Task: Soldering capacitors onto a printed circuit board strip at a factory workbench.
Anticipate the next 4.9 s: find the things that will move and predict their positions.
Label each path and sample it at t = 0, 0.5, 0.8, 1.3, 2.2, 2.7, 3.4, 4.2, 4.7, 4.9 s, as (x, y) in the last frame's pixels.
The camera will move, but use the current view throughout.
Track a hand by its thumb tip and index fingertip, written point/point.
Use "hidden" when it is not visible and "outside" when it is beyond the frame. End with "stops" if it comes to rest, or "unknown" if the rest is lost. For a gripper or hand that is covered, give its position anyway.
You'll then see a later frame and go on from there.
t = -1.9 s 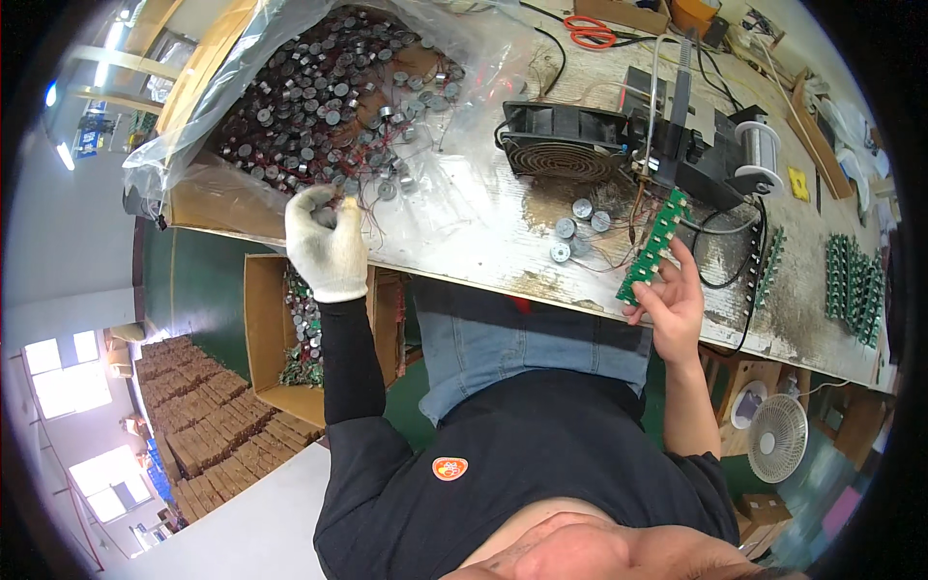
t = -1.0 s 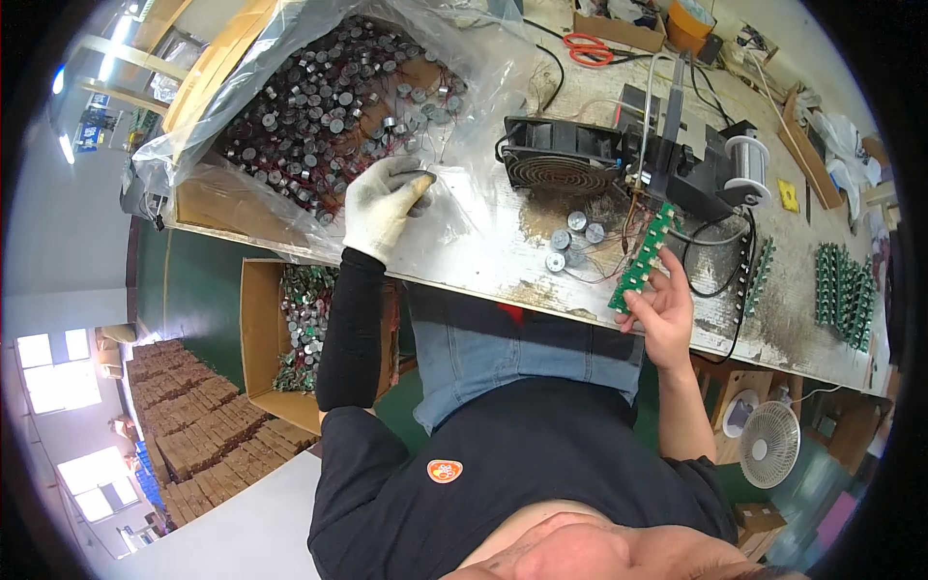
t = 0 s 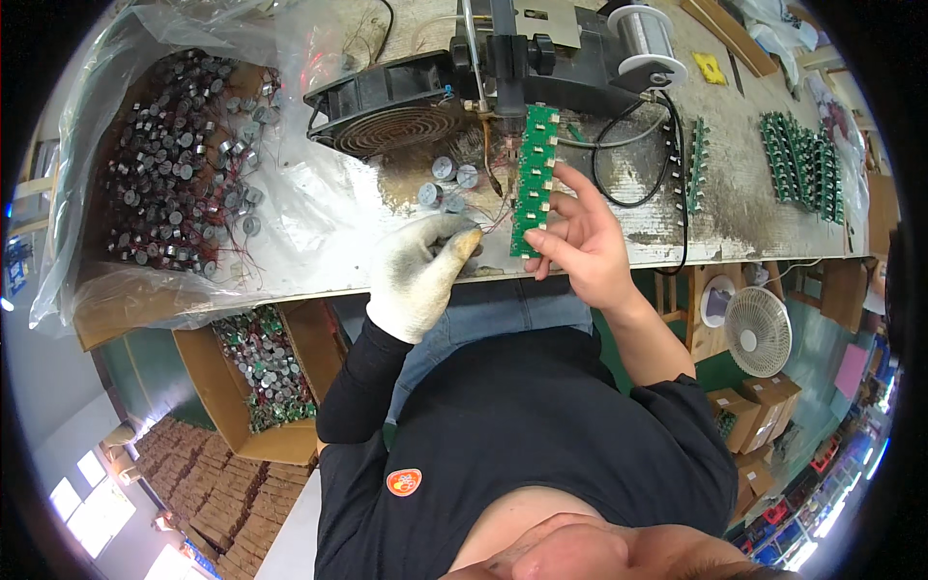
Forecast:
green circuit board strip: (534, 181) (534, 171) (535, 166) (537, 161) (535, 169) stops
left hand: (472, 236)/(473, 233) (487, 230)/(484, 229) (484, 225)/(481, 225) (483, 219)/(482, 221) (495, 226)/(491, 227) (483, 229)/(479, 219) (499, 228)/(494, 228) stops
right hand: (536, 239)/(548, 166) (534, 232)/(549, 157) stops

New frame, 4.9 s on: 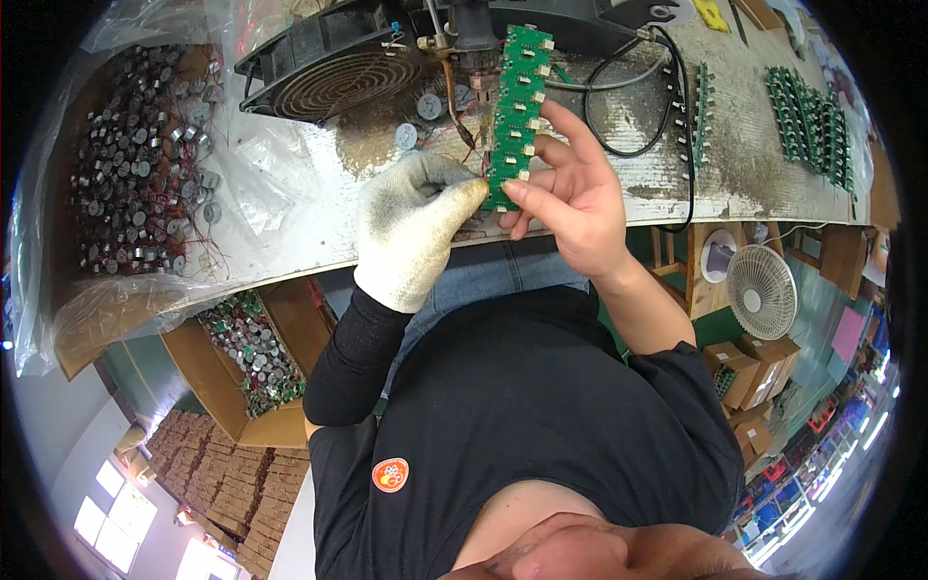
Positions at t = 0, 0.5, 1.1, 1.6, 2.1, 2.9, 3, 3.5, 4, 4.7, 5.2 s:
green circuit board strip: (518, 117) (514, 118) (525, 117) (550, 101) (541, 98) (536, 99) (537, 105) (527, 101) (533, 93) (529, 92) (528, 100)
round silver capacitor with wires: hidden hidden (418, 189) (458, 164) (453, 160) (443, 163) (445, 165) hidden hidden hidden hidden
round silver capacitor with wires: hidden hidden hidden hidden (208, 109) (287, 177) (374, 182) hidden hidden hidden hidden
left hand: (475, 187)/(472, 189) (472, 188)/(468, 189) (452, 225)/(430, 210) (307, 197)/(284, 186) (228, 132)/(227, 115) (280, 177)/(288, 161) (358, 184)/(367, 171) (468, 183)/(468, 180) (468, 177)/(470, 175) (463, 175)/(463, 172) (470, 180)/(470, 182)
right hand: (517, 188)/(534, 103) (515, 189)/(532, 104) (527, 186)/(545, 103) (544, 166)/(570, 97) (535, 160)/(564, 91) (531, 165)/(558, 93) (532, 169)/(556, 94) (526, 171)/(541, 98) (527, 161)/(543, 94) (522, 161)/(539, 94) (523, 167)/(539, 101)

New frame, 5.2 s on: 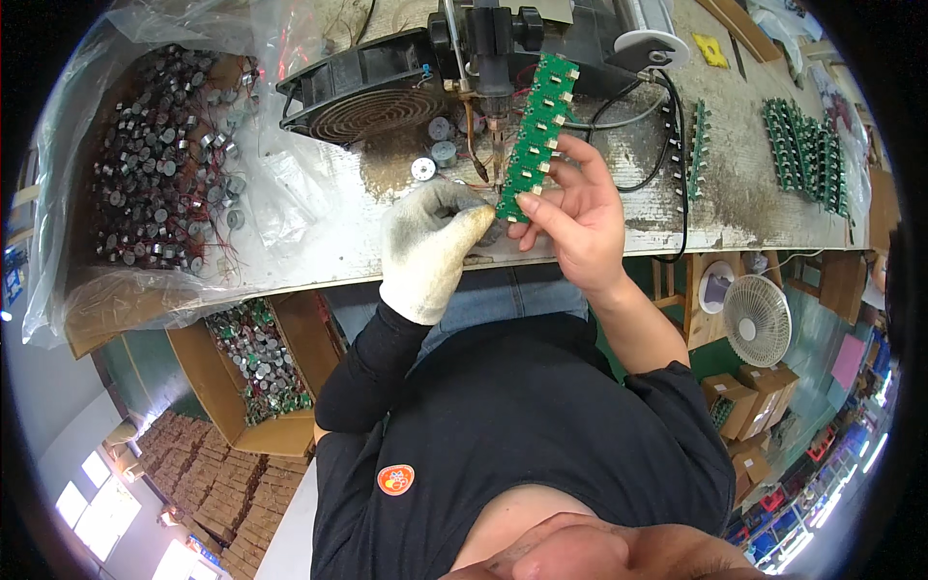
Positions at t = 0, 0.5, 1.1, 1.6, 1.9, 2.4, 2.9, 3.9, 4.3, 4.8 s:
green circuit board strip: (536, 138) (538, 132) (537, 135) (535, 135) (556, 157) (561, 296) (319, 275) (251, 197) (248, 191) (261, 177)
left hand: (481, 210)/(481, 211) (484, 201)/(485, 204) (484, 207)/(485, 209) (477, 206)/(483, 206) (469, 249)/(462, 237) (545, 289)/(546, 265) (350, 285)/(340, 234) (249, 216)/(255, 186) (242, 211)/(244, 189) (251, 203)/(252, 182)
right hand: (530, 200)/(547, 139) (530, 196)/(545, 133) (530, 197)/(545, 139) (528, 198)/(545, 137) (551, 218)/(563, 157) (564, 352)/(588, 298) (399, 234)/(394, 239) (265, 161)/(261, 166) (253, 171)/(259, 159) (257, 167)/(272, 142)

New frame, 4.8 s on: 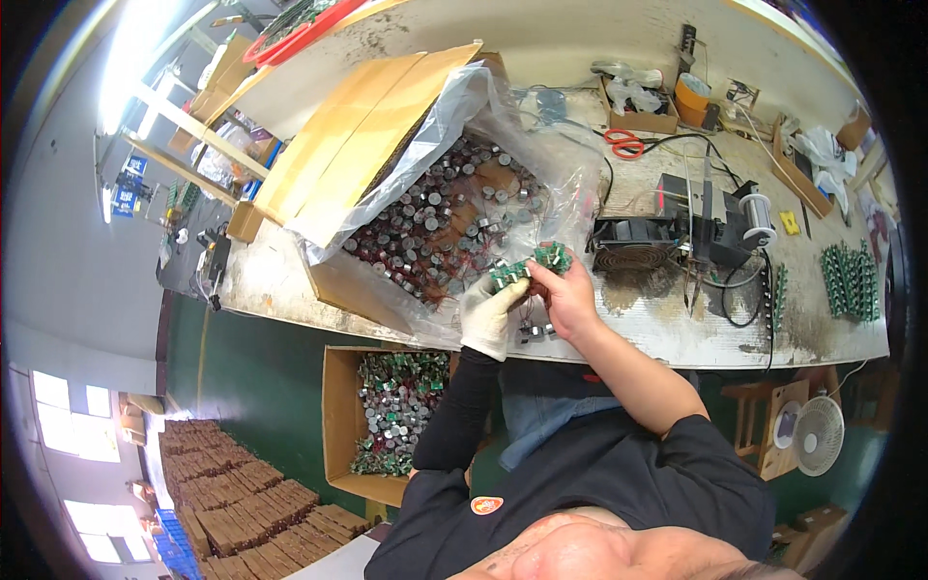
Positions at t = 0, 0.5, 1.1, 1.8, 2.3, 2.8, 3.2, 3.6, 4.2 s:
green circuit board strip: (528, 268) (536, 264) (547, 255) (469, 307) (356, 366) hidden hidden hidden hidden
left hand: (516, 283)/(515, 270) (527, 279)/(526, 266) (537, 271)/(536, 264) (490, 311)/(489, 305) (364, 384)/(352, 384) (461, 306)/(449, 291) (491, 226)/(487, 208) (454, 219)/(450, 207) (443, 226)/(424, 223)
right hand: (533, 260)/(539, 248) (539, 261)/(540, 243) (552, 257)/(549, 236) (553, 312)/(554, 268) (540, 376)/(533, 358) (565, 406)/(565, 397) (565, 406)/(566, 398) (651, 392)/(650, 388) (773, 313)/(782, 309)

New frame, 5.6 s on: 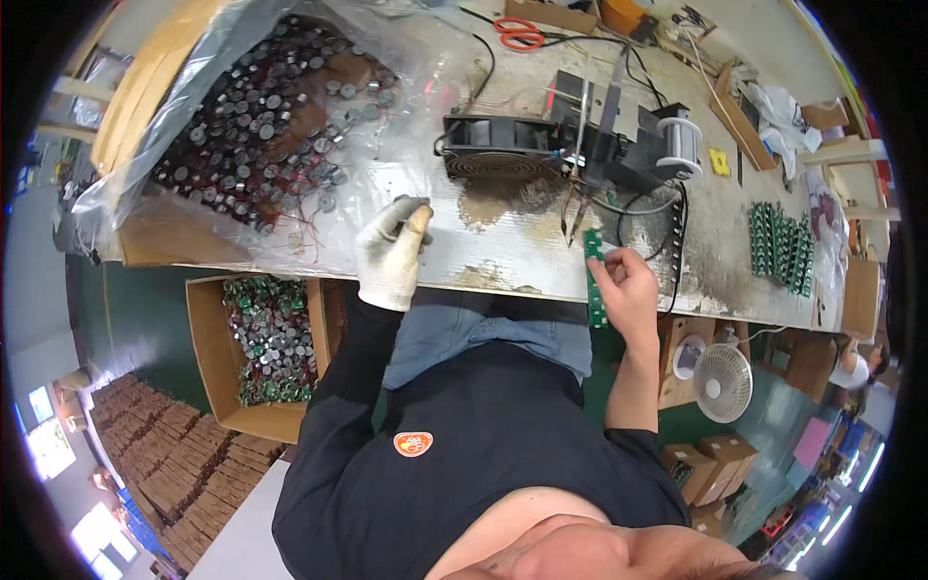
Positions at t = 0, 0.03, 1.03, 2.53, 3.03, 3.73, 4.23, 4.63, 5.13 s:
green circuit board strip: (596, 278) (597, 279) (555, 292) (558, 290) (561, 290) (570, 275) (567, 270) stops
round silver capacitor with wires: (402, 203) (402, 205) (487, 228) hidden hidden (514, 222) stops
round silver capacitor with wires: hidden hidden hidden hidden hidden hidden hidden (350, 216) (455, 237)
left hand: (426, 213)/(424, 202) (435, 218)/(433, 208) (538, 258)/(539, 263) (545, 253)/(544, 257) (547, 253)/(544, 257) (347, 211)/(334, 200) (362, 177)/(338, 173) (366, 207)/(357, 204) (458, 234)/(457, 222)
right hand: (596, 266)/(610, 266) (597, 265)/(610, 263) (555, 289)/(562, 272) (557, 287)/(566, 270) (558, 289)/(568, 271) (573, 273)/(584, 249) (572, 265)/(579, 243) (568, 269)/(584, 236) (563, 270)/(580, 235)

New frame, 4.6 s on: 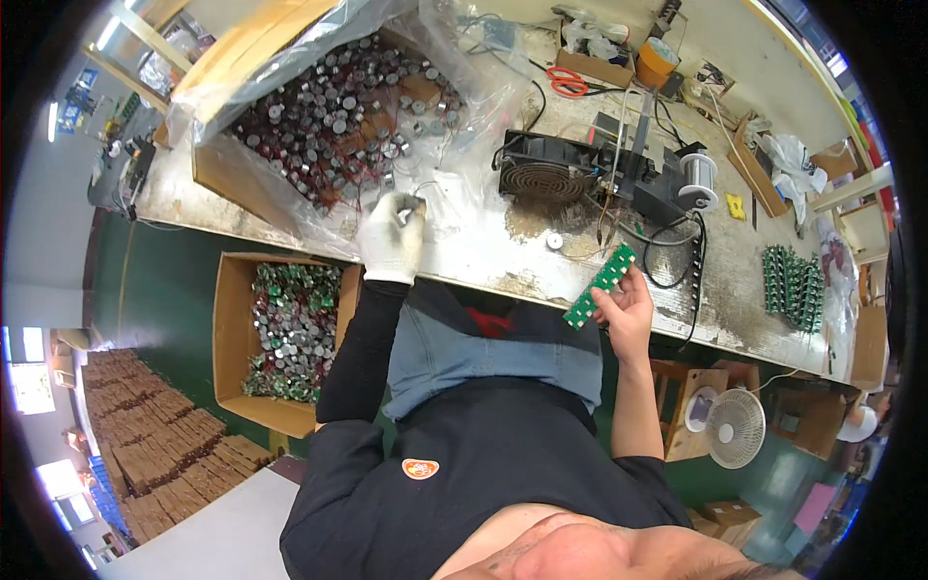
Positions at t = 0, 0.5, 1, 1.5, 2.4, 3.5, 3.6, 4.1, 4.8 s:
round silver capacitor with wires: (405, 216) (499, 246) hidden hidden hidden hidden hidden hidden (533, 255)
left hand: (421, 210)/(413, 206) (502, 242)/(502, 234) (566, 275)/(564, 278) (578, 275)/(572, 277) (582, 273)/(574, 276) (580, 260)/(573, 267) (578, 261)/(571, 267) (560, 279)/(547, 262) (582, 283)/(575, 280)
right hand: (597, 290)/(612, 262) (593, 291)/(608, 263) (595, 301)/(605, 269) (591, 305)/(597, 270) (590, 303)/(599, 268) (589, 305)/(597, 270) (588, 305)/(596, 271) (592, 303)/(603, 270) (587, 312)/(603, 272)

